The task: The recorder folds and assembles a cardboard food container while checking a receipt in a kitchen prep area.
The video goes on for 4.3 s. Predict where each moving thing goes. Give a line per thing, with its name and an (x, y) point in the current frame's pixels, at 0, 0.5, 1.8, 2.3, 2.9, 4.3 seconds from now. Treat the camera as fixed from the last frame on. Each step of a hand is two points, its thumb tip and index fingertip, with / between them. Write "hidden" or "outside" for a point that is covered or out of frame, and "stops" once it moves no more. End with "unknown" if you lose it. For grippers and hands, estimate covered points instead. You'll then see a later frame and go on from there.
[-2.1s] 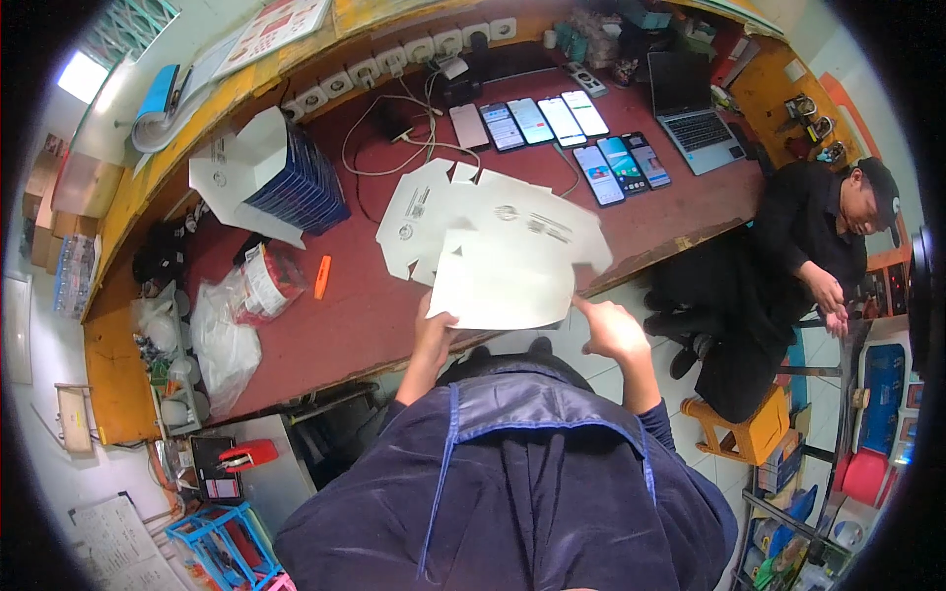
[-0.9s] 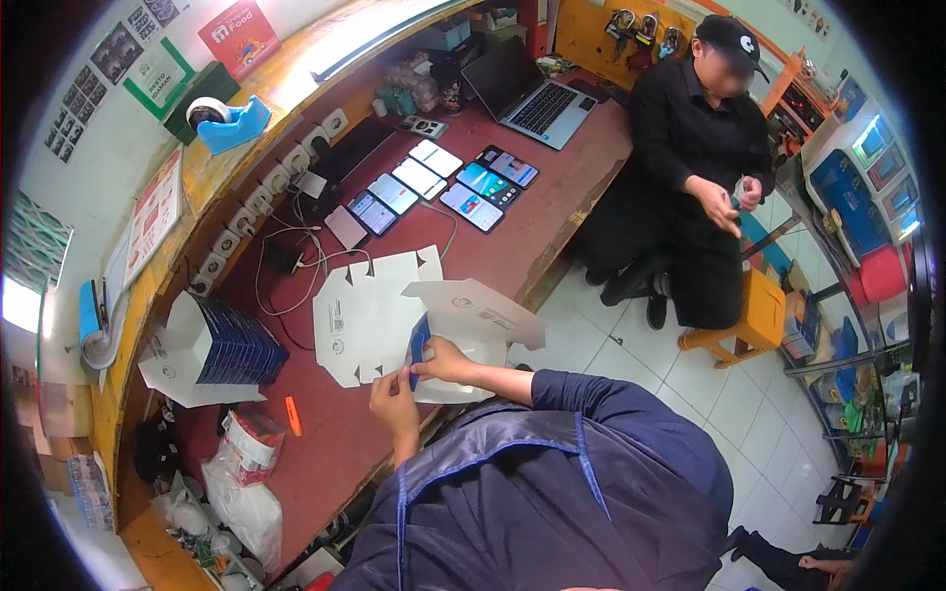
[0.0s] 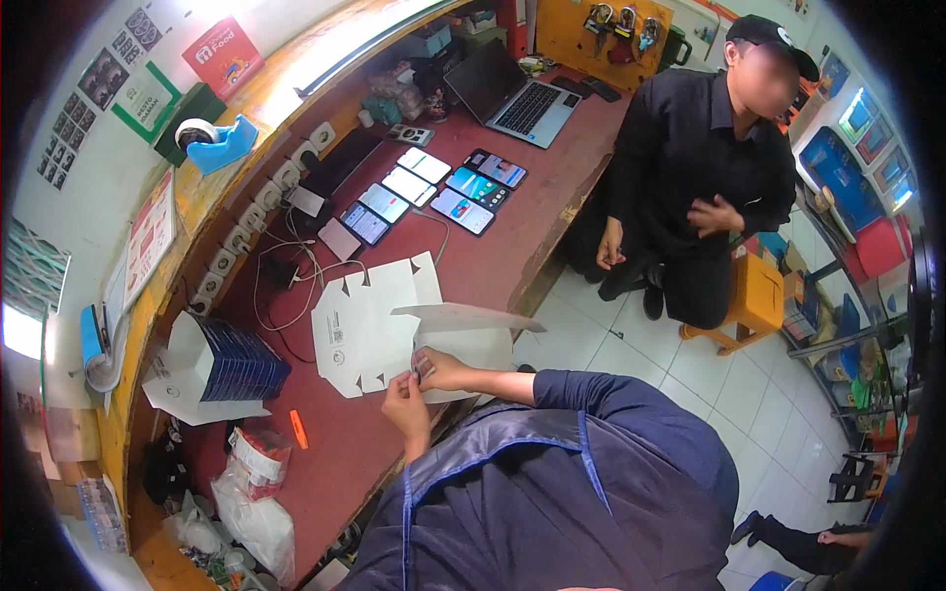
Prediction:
blue and orange cardboard food box with white interior: (463, 349) (465, 344) (479, 352) (473, 352) (466, 323) (267, 325)
stack of nested blue cardboard boxes: (236, 365) (236, 365) (236, 365) (236, 365) (236, 365) (290, 434)
left hand: (416, 376)/(412, 372) (415, 370)/(410, 375) (440, 357)/(435, 351) (431, 365)/(429, 362) (441, 376)/(438, 362) (331, 466)/(316, 465)
right hand: (419, 387)/(417, 362) (421, 391)/(426, 372) (439, 373)/(438, 356) (442, 372)/(435, 355) (436, 362)/(443, 352) (252, 352)/(228, 339)

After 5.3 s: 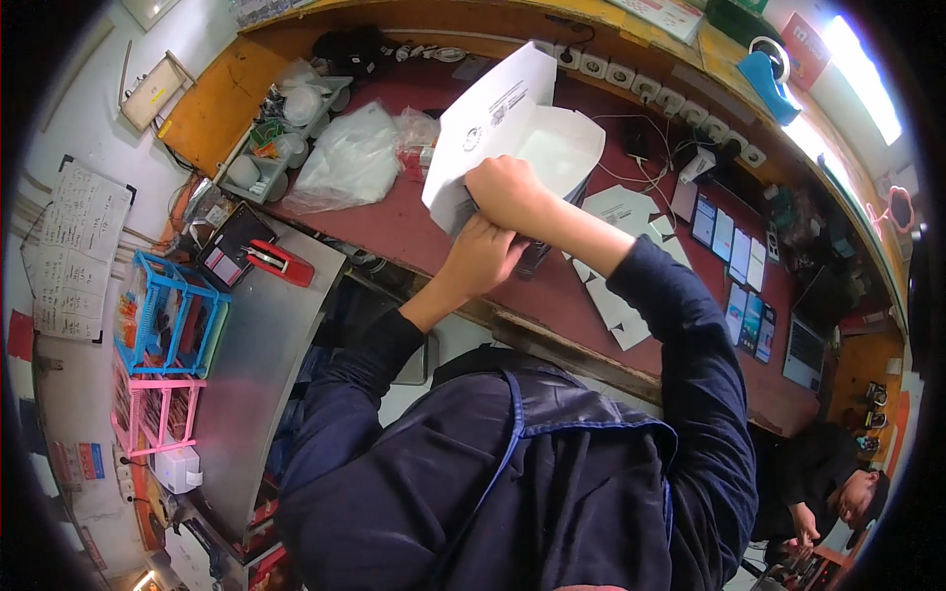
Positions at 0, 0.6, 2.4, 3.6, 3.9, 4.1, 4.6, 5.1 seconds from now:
stack of nested blue cardboard boxes: (535, 244) (528, 251) (523, 207) stops
long white paper receipt: (699, 163) (699, 163) (699, 191) (700, 181) (695, 178) (737, 243) (757, 337) (716, 383)
left hand: (521, 246)/(522, 226) (522, 242)/(518, 235) (674, 181)/(680, 160) (698, 174)/(693, 149) (689, 174)/(682, 151) (690, 185)/(679, 175) (744, 327)/(746, 320) (715, 388)/(712, 373)
right hand: (488, 195)/(492, 191) (514, 206)/(534, 207) (691, 178)/(691, 184) (691, 188)/(686, 192) (680, 190)/(683, 191) (727, 251)/(734, 251) (767, 335)/(773, 328) (768, 408)/(788, 404)

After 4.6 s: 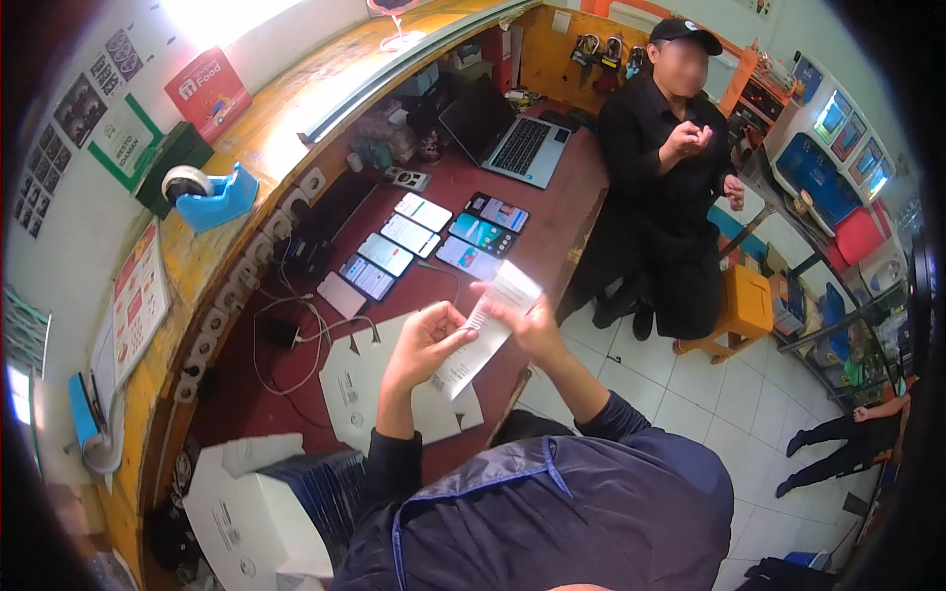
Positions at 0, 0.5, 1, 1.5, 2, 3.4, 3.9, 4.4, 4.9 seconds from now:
long white paper receipt: (488, 325) (551, 430) (596, 411) (616, 421) (628, 424) (555, 350) (471, 320) (457, 310) (459, 317)
left hand: (474, 330)/(467, 320) (535, 391)/(518, 389) (547, 382)/(534, 383) (572, 369)/(557, 376) (587, 369)/(577, 384) (438, 362)/(440, 377) (372, 352)/(376, 368) (363, 352)/(366, 369) (359, 355)/(364, 371)
right hand: (490, 300)/(485, 281) (576, 345)/(580, 307) (610, 370)/(605, 360) (578, 389)/(576, 377) (588, 387)/(576, 379) (612, 294)/(612, 289) (533, 266)/(538, 262) (519, 262)/(524, 258) (525, 262)/(527, 257)

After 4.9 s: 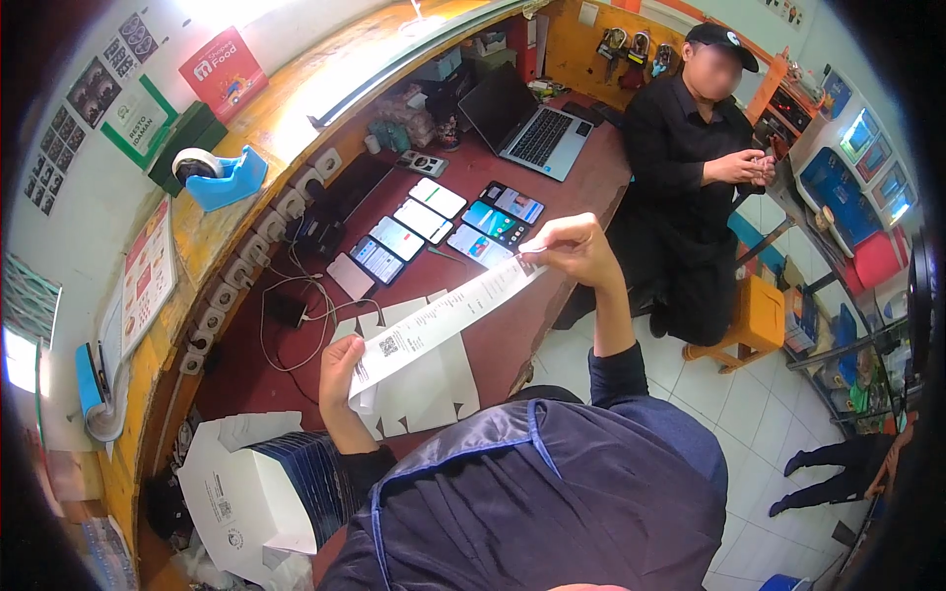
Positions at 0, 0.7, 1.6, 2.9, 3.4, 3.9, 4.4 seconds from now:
long white paper receipt: (451, 313) (545, 252) (453, 113) (369, 98) stops
short white receipt slip: hidden (337, 407) (335, 432) (353, 419) stops
left hand: (359, 340)/(364, 356) (314, 367)/(327, 375) (300, 400)/(319, 420) (323, 384)/(337, 407) stops
right hand: (530, 258)/(532, 253) (561, 225)/(562, 201) (446, 75)/(451, 71) (349, 122)/(359, 94) stops

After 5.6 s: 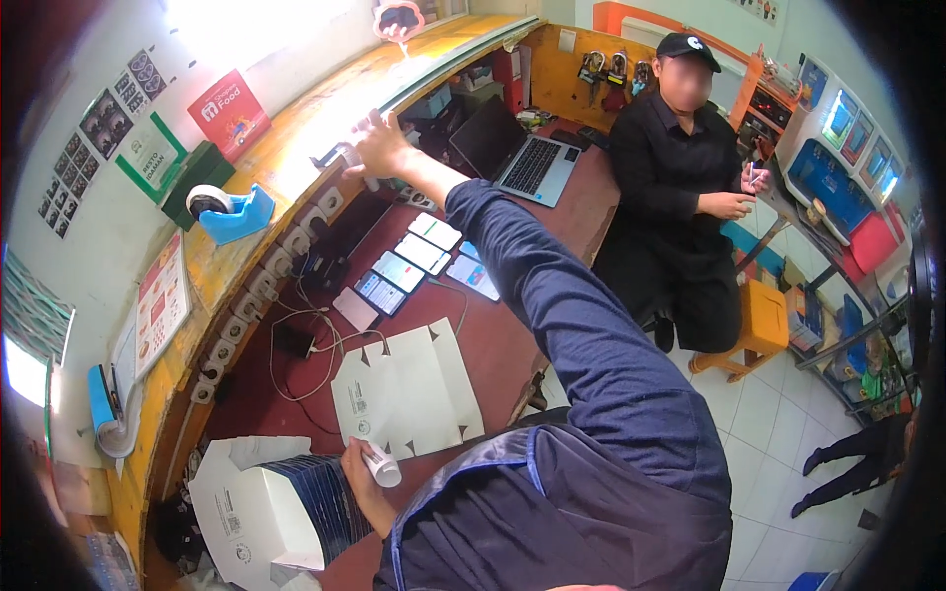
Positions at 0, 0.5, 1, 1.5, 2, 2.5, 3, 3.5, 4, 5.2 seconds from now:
short white receipt slip: (380, 464) (410, 457) (444, 451) (457, 430) (476, 437) (478, 445) (480, 447) (499, 472) (481, 484) (463, 509)
left hand: (350, 439)/(367, 454) (414, 454)/(396, 437) (452, 452)/(396, 423) (442, 462)/(432, 453) (434, 461)/(434, 459) (427, 466)/(427, 466) (433, 472)/(432, 472) (467, 474)/(466, 450) (482, 471)/(484, 459) (476, 488)/(479, 482)
right hand: (348, 178)/(344, 139) (390, 375)/(382, 351) (446, 452)/(445, 442) (478, 408)/(476, 403) (511, 405)/(493, 410) (519, 430)/(497, 416) (528, 422)/(515, 426) (526, 445)/(514, 452) (505, 466)/(493, 473) (478, 479)/(490, 474)

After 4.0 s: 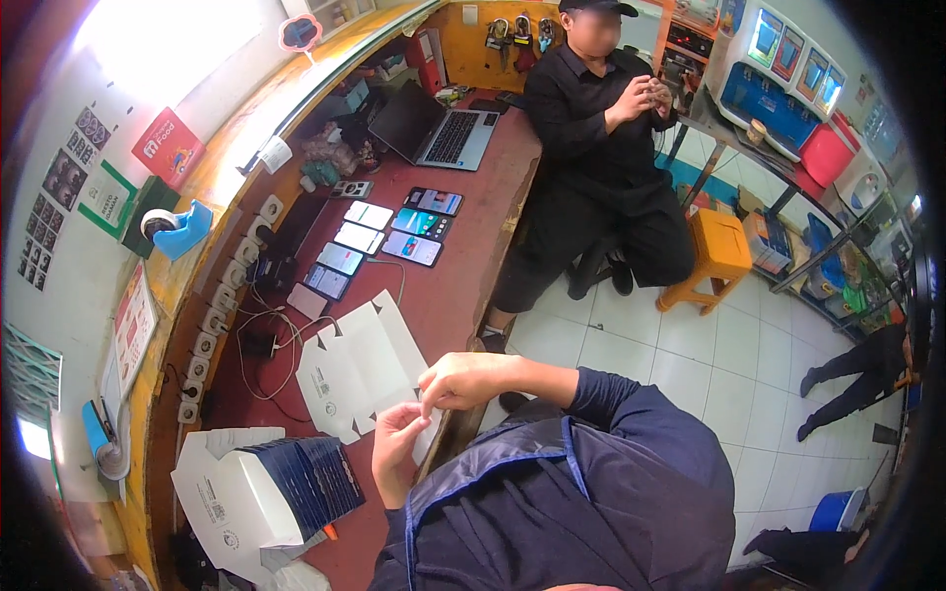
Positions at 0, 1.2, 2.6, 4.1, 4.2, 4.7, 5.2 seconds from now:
short white receipt slip: (426, 431) (419, 462) (669, 462) (693, 454) (698, 452) (712, 446) (712, 434)
left hand: (428, 420)/(429, 409) (429, 440)/(431, 434) (655, 483)/(658, 457) (695, 463)/(688, 450) (696, 462)/(688, 449) (685, 466)/(671, 455) (691, 465)/(683, 452)
right hand: (442, 408)/(431, 416) (422, 428)/(438, 424) (662, 454)/(663, 456) (702, 454)/(708, 436) (710, 448)/(718, 429) (734, 439)/(747, 417) (717, 442)/(730, 416)

